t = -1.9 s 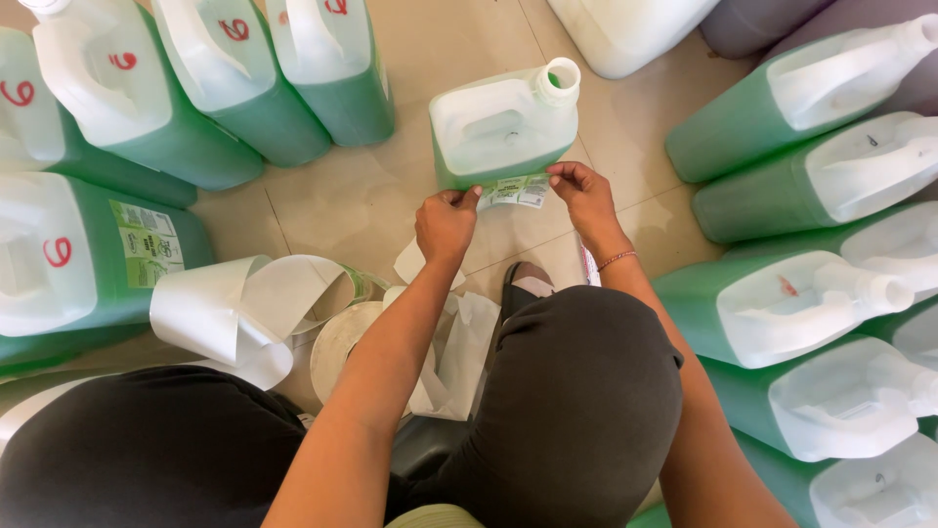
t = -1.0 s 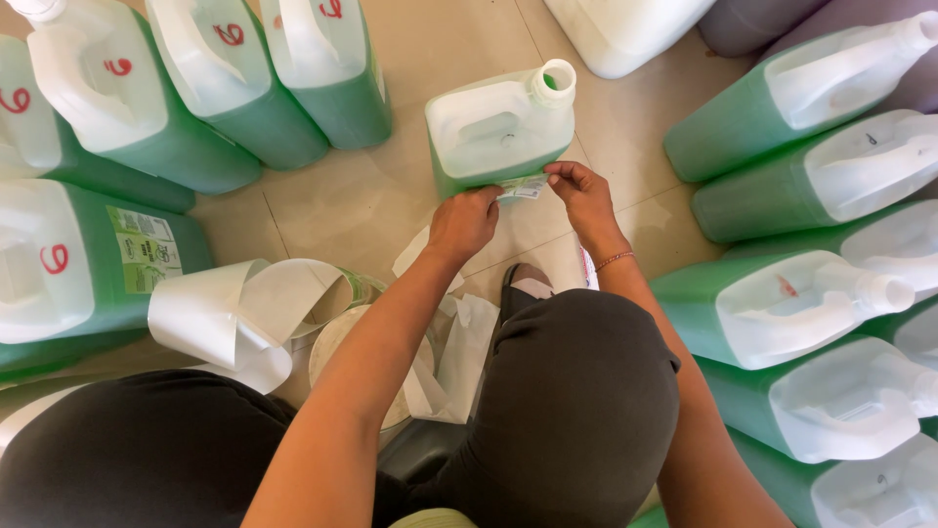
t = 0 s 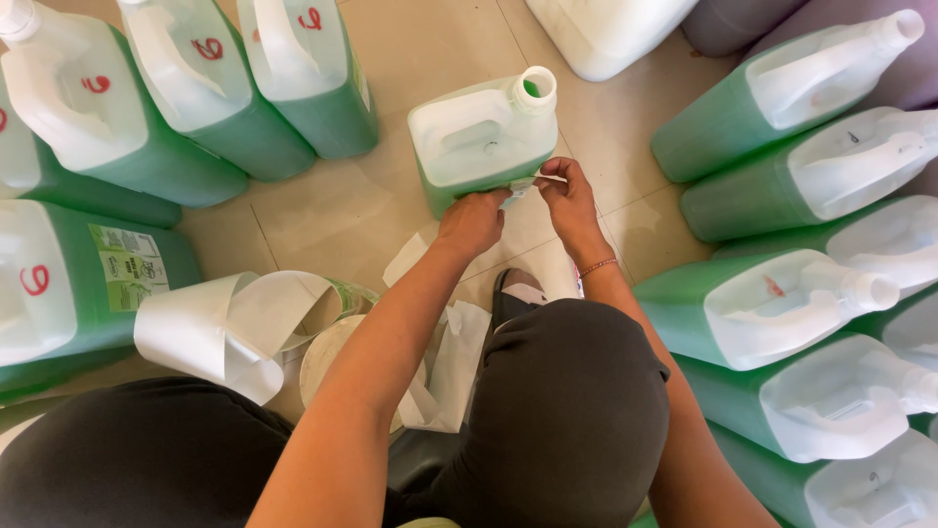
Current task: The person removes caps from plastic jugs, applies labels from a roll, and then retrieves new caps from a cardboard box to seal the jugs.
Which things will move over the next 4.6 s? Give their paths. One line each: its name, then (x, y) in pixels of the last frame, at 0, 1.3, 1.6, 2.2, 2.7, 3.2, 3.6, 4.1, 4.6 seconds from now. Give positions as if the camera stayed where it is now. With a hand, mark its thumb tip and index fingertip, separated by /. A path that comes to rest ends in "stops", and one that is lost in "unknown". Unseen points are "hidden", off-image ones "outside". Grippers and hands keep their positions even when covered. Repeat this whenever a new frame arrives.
green and white printed label: (522, 186) (477, 203) (481, 200) (496, 183) (465, 220) stops
left hand: (498, 215)/(509, 194) (444, 228)/(464, 213) (437, 228)/(457, 213) (395, 237)/(403, 218) outside (72, 502)/(59, 496) (162, 456)/(141, 449) (158, 450)/(140, 455) (171, 423)/(159, 421)
right hand: (543, 184)/(544, 169) (500, 205)/(487, 205) (525, 197)/(506, 199) (486, 207)/(473, 209) (430, 185)/(408, 176) (5, 421)/outside (72, 474)/(75, 482) (110, 458)/(113, 460) (115, 462)/(122, 458)

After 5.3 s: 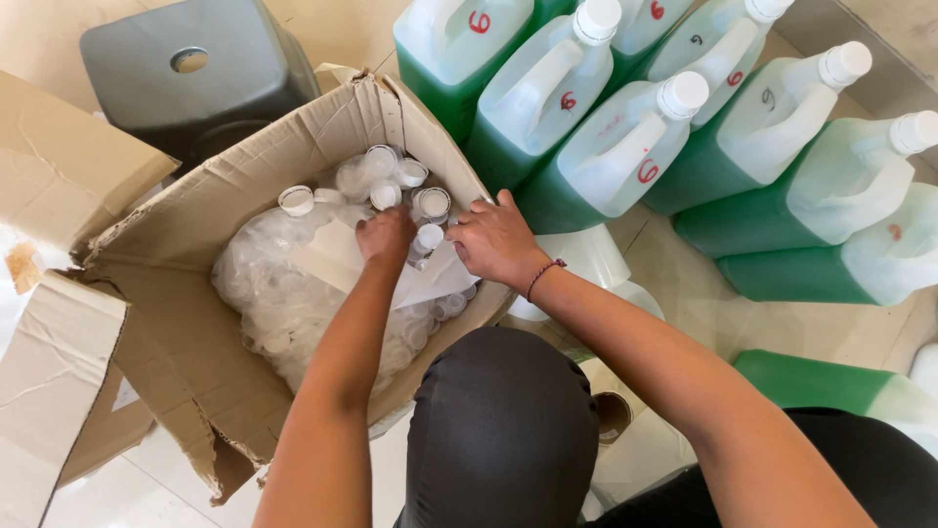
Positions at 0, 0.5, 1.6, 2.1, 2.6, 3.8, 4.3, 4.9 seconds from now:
white screw cap with ring: hidden (412, 247) (349, 247) (851, 257) hidden hidden hidden hidden
translucent plastic inner plug: hidden hidden (618, 196) outside outside outside outside hidden
left hand: (404, 220)/(403, 219) (414, 223)/(428, 216) (342, 227)/(339, 225) (887, 277)/(886, 271) (925, 414)/outside outside outside outside
right hand: (461, 246)/(456, 244) (434, 229)/(410, 207) (613, 207)/(607, 195) outside outside outside outside outside

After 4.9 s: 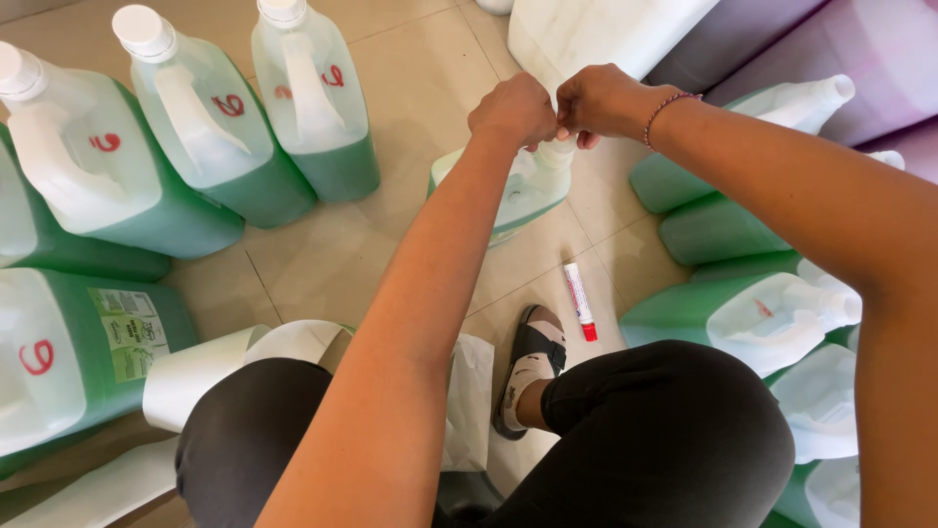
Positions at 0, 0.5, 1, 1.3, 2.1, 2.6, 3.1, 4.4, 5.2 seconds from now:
plastic jug of green liquid: (520, 191) (520, 191) (520, 191) (520, 191) (423, 238) (222, 330) (194, 361) stops
green and white printed label: hidden hidden hidden hidden (430, 278) (255, 367) (233, 379) stops
translucent plastic inner plug: hidden hidden (575, 141) (577, 143) (471, 158) (233, 233) (213, 233) (221, 260) (213, 266)
left hand: (548, 137)/(541, 131) (540, 125)/(548, 129) (554, 132)/(561, 134) (563, 139)/(563, 130) (389, 231)/(382, 208) (180, 339)/(152, 327) (178, 274)/(157, 269) (206, 266)/(189, 255) (200, 257)/(197, 255)
right hand: (566, 129)/(569, 129) (566, 145)/(566, 132) (573, 149)/(580, 138) (578, 148)/(581, 136) (462, 171)/(456, 166) (227, 248)/(231, 246) (207, 242)/(204, 224) (214, 256)/(214, 246) (234, 266)/(221, 259)

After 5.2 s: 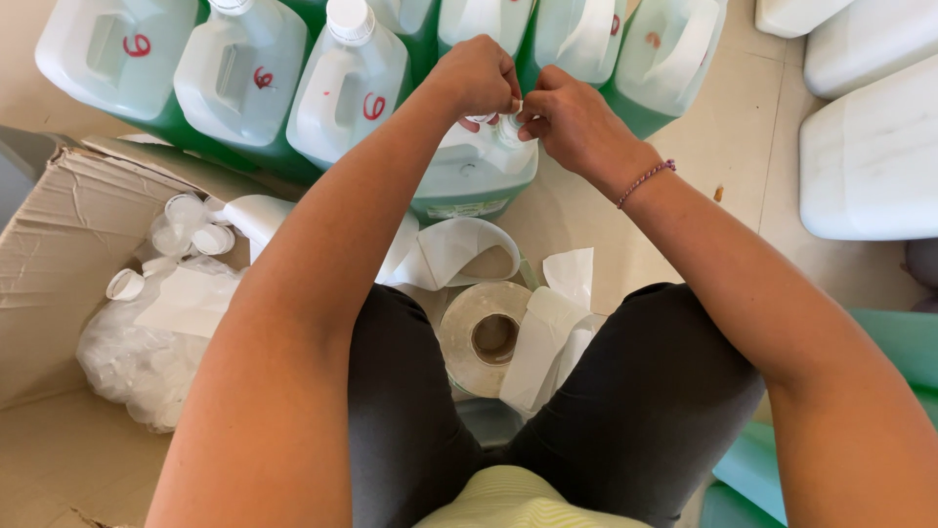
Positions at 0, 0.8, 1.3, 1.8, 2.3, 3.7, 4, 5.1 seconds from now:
right hand: (528, 130)/(525, 119) (520, 121)/(514, 115) (518, 122)/(514, 114) (514, 115)/(507, 94) (522, 122)/(516, 111) (531, 113)/(523, 113) (534, 117)/(529, 112) (531, 122)/(514, 115)

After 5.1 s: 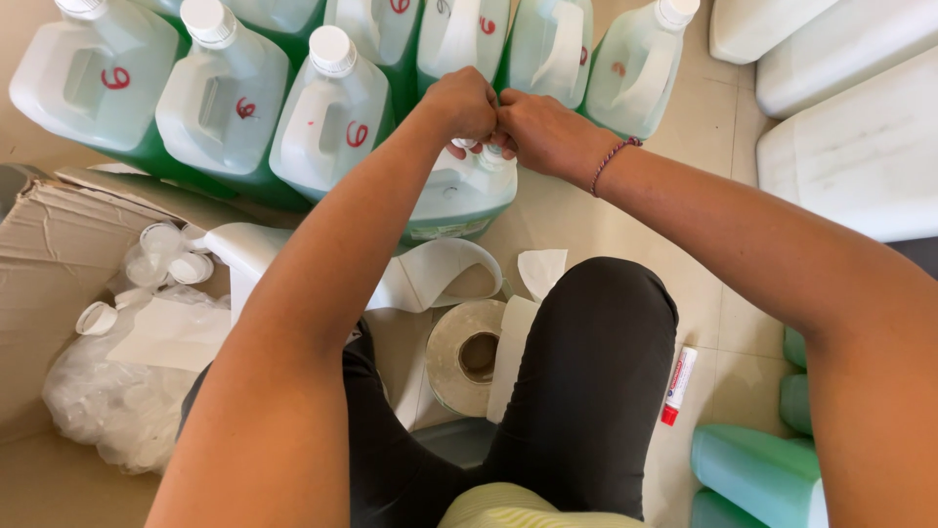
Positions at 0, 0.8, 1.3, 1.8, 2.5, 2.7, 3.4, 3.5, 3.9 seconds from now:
white screw cap with ring: (465, 142) (463, 143) (479, 118) (496, 90) (581, 108) (586, 103) (592, 102) (590, 100) (577, 79)
left hand: (488, 139)/(492, 134) (486, 137)/(489, 137) (485, 139)/(483, 128) (516, 15)/(514, 25) (537, 108)/(547, 88) (561, 118)/(582, 48) (581, 93)/(580, 95) (580, 85)/(580, 89) (573, 51)/(566, 54)
right hand: (512, 145)/(496, 139) (505, 144)/(502, 141) (498, 149)/(487, 129) (517, 109)/(528, 69) (608, 69)/(565, 90) (621, 63)/(567, 88) (643, 53)/(569, 104) (646, 51)/(564, 107) (611, 63)/(572, 88)

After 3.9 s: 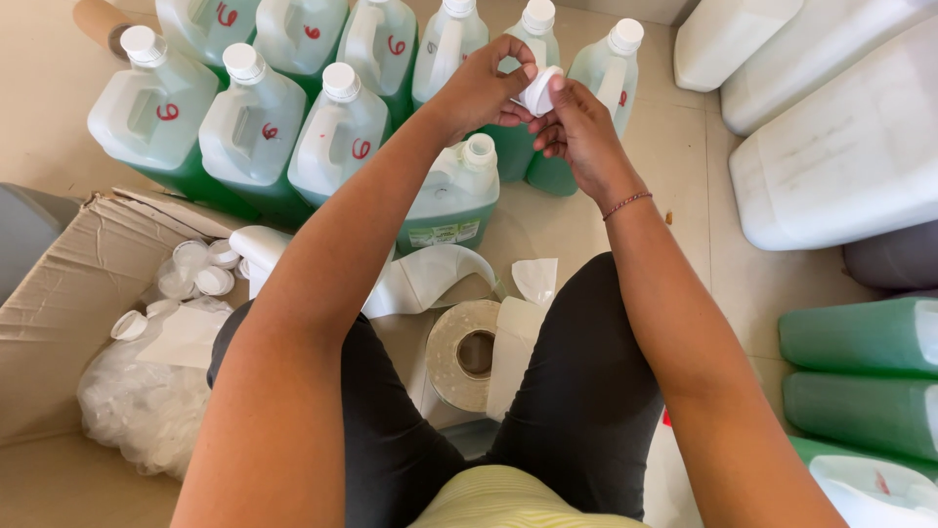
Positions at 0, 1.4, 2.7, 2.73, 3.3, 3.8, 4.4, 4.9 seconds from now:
white screw cap with ring: (539, 91) (533, 115) (484, 145) (485, 145) (483, 146) (485, 156) (480, 147) (478, 149)
left hand: (534, 68)/(530, 72) (531, 86)/(528, 81) (478, 155)/(477, 141) (477, 155)/(478, 142) (470, 152)/(471, 146) (470, 158)/(473, 154) (477, 167)/(475, 142) (459, 146)/(471, 138)
right hand: (564, 76)/(537, 100) (548, 74)/(525, 96) (494, 152)/(489, 144) (493, 153)/(490, 145) (490, 153)/(494, 147) (501, 153)/(500, 150) (484, 154)/(493, 140) (482, 153)/(489, 144)

